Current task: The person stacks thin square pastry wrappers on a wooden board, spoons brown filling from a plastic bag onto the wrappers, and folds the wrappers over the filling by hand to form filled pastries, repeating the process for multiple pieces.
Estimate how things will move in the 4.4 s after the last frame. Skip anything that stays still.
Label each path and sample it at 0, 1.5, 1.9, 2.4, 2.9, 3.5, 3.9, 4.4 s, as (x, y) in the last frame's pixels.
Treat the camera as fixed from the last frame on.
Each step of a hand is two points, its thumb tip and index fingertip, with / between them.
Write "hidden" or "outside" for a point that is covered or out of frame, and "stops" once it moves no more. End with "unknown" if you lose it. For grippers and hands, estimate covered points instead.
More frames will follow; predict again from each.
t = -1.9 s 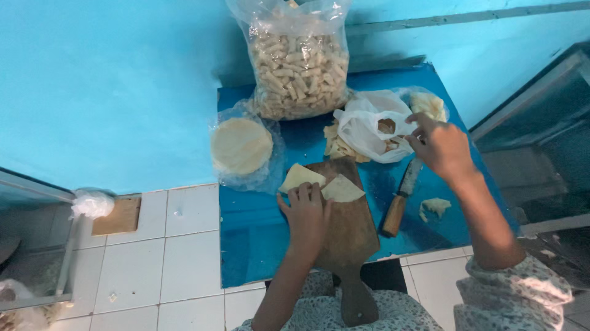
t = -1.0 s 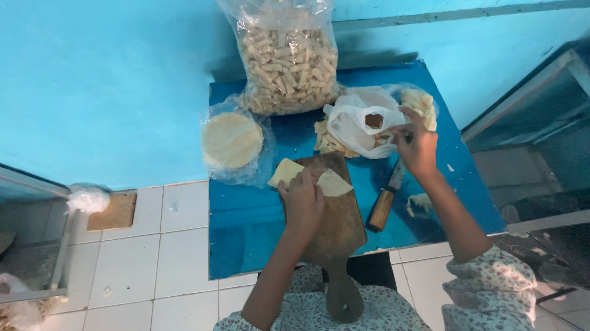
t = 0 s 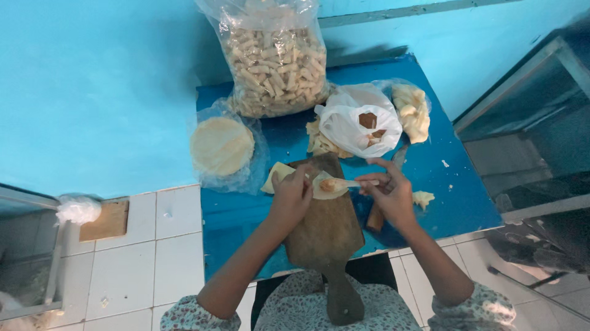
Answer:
small plastic spoon: (343, 184) (364, 168) (381, 140) hidden hidden hidden hidden hidden
left hand: (311, 188)/(311, 169) (314, 193)/(313, 171) (318, 191)/(322, 174) (324, 194)/(328, 176) (325, 194)/(327, 174) (325, 200)/(326, 194) (323, 198)/(327, 192) (321, 191)/(325, 183)
right hand: (365, 182)/(370, 161) (388, 173)/(402, 154) (398, 144)/(409, 119) (349, 191)/(356, 173) (334, 191)/(342, 172) (342, 203)/(336, 181) (340, 190)/(340, 170) (338, 192)/(332, 171)

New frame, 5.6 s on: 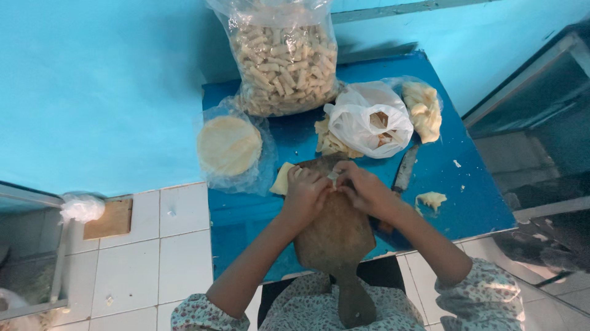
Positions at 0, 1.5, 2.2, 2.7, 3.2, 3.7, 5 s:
filled pastry wrapper: (333, 179) (333, 177) (329, 167) (323, 129) hidden hidden hidden
stack of cut pastry wrappers: (282, 178) (282, 178) (302, 180) (297, 182) (298, 183) (281, 185) (300, 169)
left hand: (329, 191)/(328, 187) (325, 186)/(328, 181) (303, 160)/(301, 147) (292, 151)/(289, 142) (292, 149)/(292, 142) (257, 136)/(260, 128) (288, 156)/(293, 156)
right hand: (342, 189)/(337, 170) (348, 202)/(337, 181) (338, 174)/(328, 151) (336, 146)/(320, 130) outside (288, 193)/(283, 169) (348, 154)/(358, 133)

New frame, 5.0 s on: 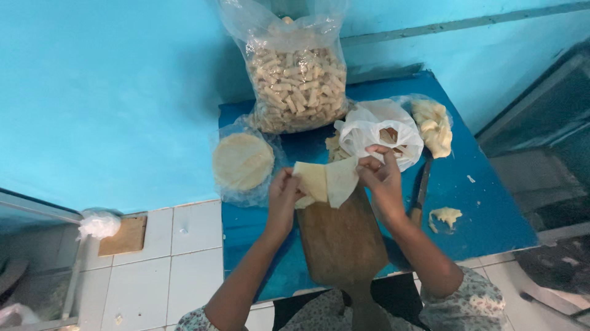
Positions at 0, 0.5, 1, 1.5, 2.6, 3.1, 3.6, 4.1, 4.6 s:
stack of cut pastry wrappers: (311, 182) (293, 171) (329, 183) (331, 182) (310, 182) (303, 179) (305, 179) (306, 189) (306, 190)
thin pastry wrapper: (342, 180) (331, 209) (333, 207) (333, 207) (333, 207) (333, 207) (333, 207) (325, 199) (327, 197)
thin pastry wrapper: hidden hidden hidden hidden (362, 166) (343, 209) stops
left hand: (299, 172)/(304, 172) (278, 166)/(283, 166) (322, 191)/(327, 187) (330, 194)/(326, 189) (290, 171)/(292, 171) (283, 168)/(285, 167) (287, 166)/(289, 166) (294, 167)/(289, 165) (299, 172)/(290, 161)
right hand: (359, 170)/(368, 149) (339, 216)/(325, 195) (330, 200)/(341, 177) (340, 190)/(350, 167) (377, 167)/(387, 151) (356, 204)/(354, 189) (340, 192)/(333, 176) (338, 181)/(332, 170) (343, 194)/(341, 178)

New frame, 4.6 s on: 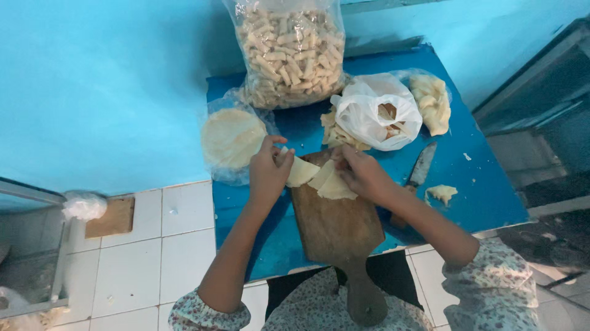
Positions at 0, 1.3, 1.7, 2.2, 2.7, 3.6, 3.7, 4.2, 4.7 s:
stack of cut pastry wrappers: (300, 170) (302, 170) (333, 166) (288, 168) (284, 169) (291, 168) (291, 168) (291, 168) (302, 170)
thin pastry wrapper: hidden hidden hidden (358, 155) (356, 159) (342, 196) (342, 197) (335, 203) (335, 203)
left hand: (293, 151)/(283, 141) (295, 151)/(285, 140) (329, 175)/(325, 164) (324, 178)/(324, 169) (322, 182)/(322, 171) (329, 194)/(329, 184) (328, 195)/(326, 189) (318, 196)/(318, 187) (297, 175)/(295, 169)
right hand: (337, 174)/(335, 158) (335, 168)/(331, 150) (338, 173)/(344, 144) (359, 156)/(370, 121) (357, 161)/(366, 127) (342, 201)/(328, 157) (344, 200)/(333, 154) (341, 198)/(333, 160) (339, 190)/(329, 158)

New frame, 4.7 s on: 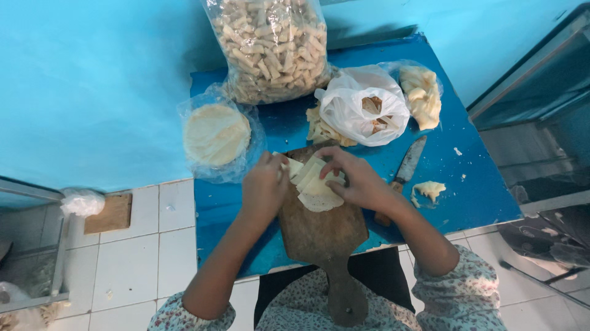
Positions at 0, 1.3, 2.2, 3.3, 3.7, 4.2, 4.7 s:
stack of cut pastry wrappers: (290, 166) (306, 162) (309, 161) (273, 164) (273, 164) (273, 164) (281, 164)
thin pastry wrapper: hidden hidden (323, 163) (320, 176) (324, 202) stops
left hand: (287, 171)/(285, 166) (311, 176)/(308, 165) (304, 163)/(300, 162) (310, 176)/(313, 170) (314, 210)/(311, 197) (297, 180)/(287, 172) (289, 175)/(273, 163)
right hand: (329, 186)/(318, 154) (321, 184)/(330, 149) (336, 161)/(341, 141) (331, 177)/(331, 148) (334, 206)/(329, 179) (328, 199)/(333, 170) (331, 175)/(334, 157)

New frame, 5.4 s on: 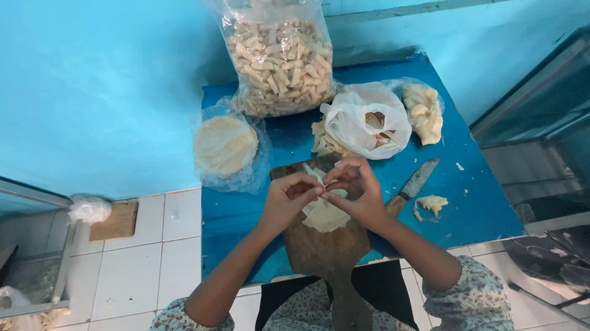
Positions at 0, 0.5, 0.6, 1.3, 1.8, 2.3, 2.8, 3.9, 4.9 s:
stack of cut pastry wrappers: (313, 176) (314, 174) (314, 174) (302, 166) (299, 165) (299, 180) (295, 174) (289, 175) (283, 178)
thin pastry wrapper: hidden hidden hidden (342, 158) (342, 158) (334, 178) (333, 182) (329, 196) (323, 202)
left hand: (317, 192)/(319, 188) (315, 184)/(316, 183) (317, 184)/(316, 183) (281, 163)/(284, 168) (278, 162)/(282, 168) (288, 164)/(291, 168) (309, 183)/(294, 149) (306, 174)/(294, 155) (321, 221)/(320, 206)
right hand: (324, 196)/(339, 166) (326, 197)/(337, 166) (326, 198)/(336, 166) (366, 156)/(377, 139) (370, 154)/(381, 141) (347, 169)/(361, 148) (331, 188)/(336, 149) (339, 194)/(331, 164) (334, 213)/(336, 180)

